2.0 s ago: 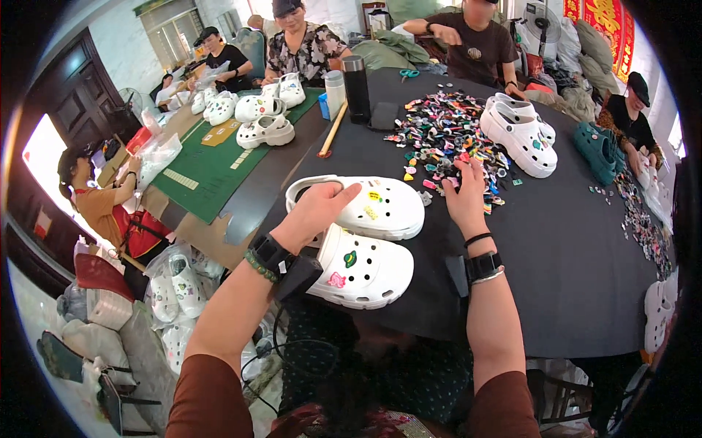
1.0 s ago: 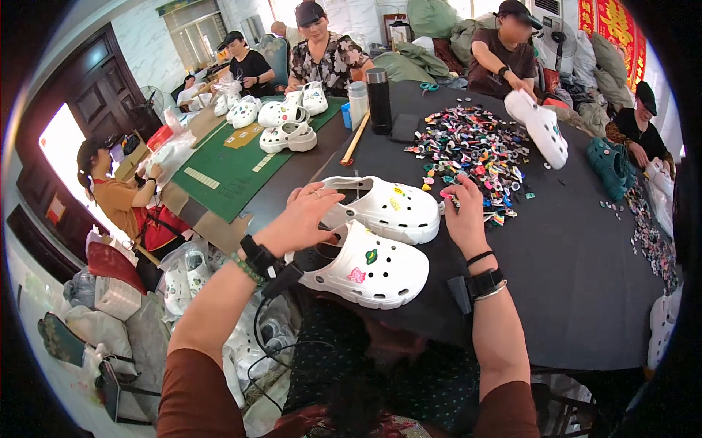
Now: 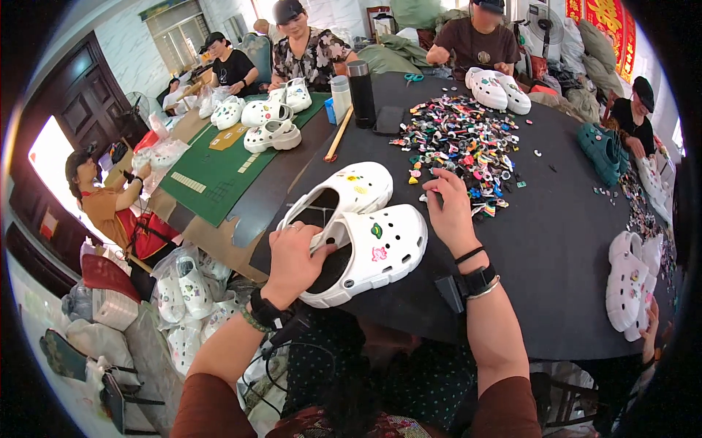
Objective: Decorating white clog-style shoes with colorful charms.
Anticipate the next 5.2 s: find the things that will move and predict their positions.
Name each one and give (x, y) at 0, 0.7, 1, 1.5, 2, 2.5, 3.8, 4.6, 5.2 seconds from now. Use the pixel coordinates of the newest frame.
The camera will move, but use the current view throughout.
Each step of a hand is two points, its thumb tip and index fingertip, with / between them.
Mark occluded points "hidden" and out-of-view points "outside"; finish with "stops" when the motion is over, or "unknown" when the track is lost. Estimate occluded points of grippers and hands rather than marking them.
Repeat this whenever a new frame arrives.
pair of white clogs with green, pink and yellow charms: (351, 230) (354, 231) (352, 231) (355, 237) (350, 233) (352, 239) (543, 140) (489, 156) (366, 245)
left hand: (330, 248)/(320, 235) (327, 249)/(315, 239) (325, 254)/(314, 246) (333, 253)/(319, 246) (338, 250)/(323, 241) (296, 256)/(281, 233) (351, 267)/(344, 250) (347, 266)/(343, 248) (290, 252)/(293, 237)
right hand: (431, 195)/(429, 188) (428, 200)/(426, 192) (426, 197)/(425, 189) (366, 221)/(363, 202) (351, 226)/(349, 215) (365, 222)/(365, 213) (561, 129)/(561, 130) (515, 140)/(507, 132) (376, 228)/(370, 206)

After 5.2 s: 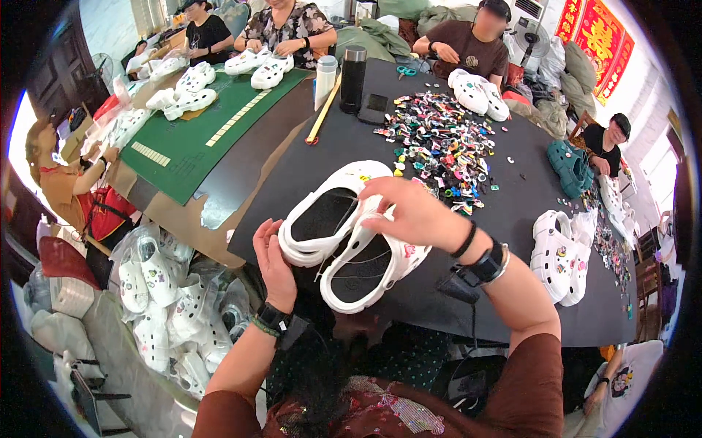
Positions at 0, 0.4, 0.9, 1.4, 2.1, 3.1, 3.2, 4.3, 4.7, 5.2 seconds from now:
pair of white clogs with green, pink and yellow charms: (351, 233) (359, 234) (349, 236) (391, 198) (497, 141) (504, 142) stops
pair of white clogs with charms and a plastic bag: (562, 256) (562, 256) (562, 256) (562, 256) hidden (559, 253) (562, 256) (531, 221) (344, 229) (334, 248)
left hand: (271, 238)/(274, 221) (285, 240)/(278, 224) (306, 240)/(300, 219) (293, 225)/(288, 212) (323, 241)/(313, 231) (303, 236)/(298, 225) (313, 236)/(309, 226) (325, 231)/(319, 221) (280, 233)/(267, 214) (315, 257)/(309, 236)
right hand: (372, 220)/(366, 198) (424, 198)/(422, 185) (368, 226)/(345, 198) (422, 176)/(413, 171) (518, 141)/(516, 130) (568, 234)/(577, 229) (569, 238)/(579, 225) (556, 189)/(548, 159) (385, 198)/(335, 170) (390, 232)/(376, 199)

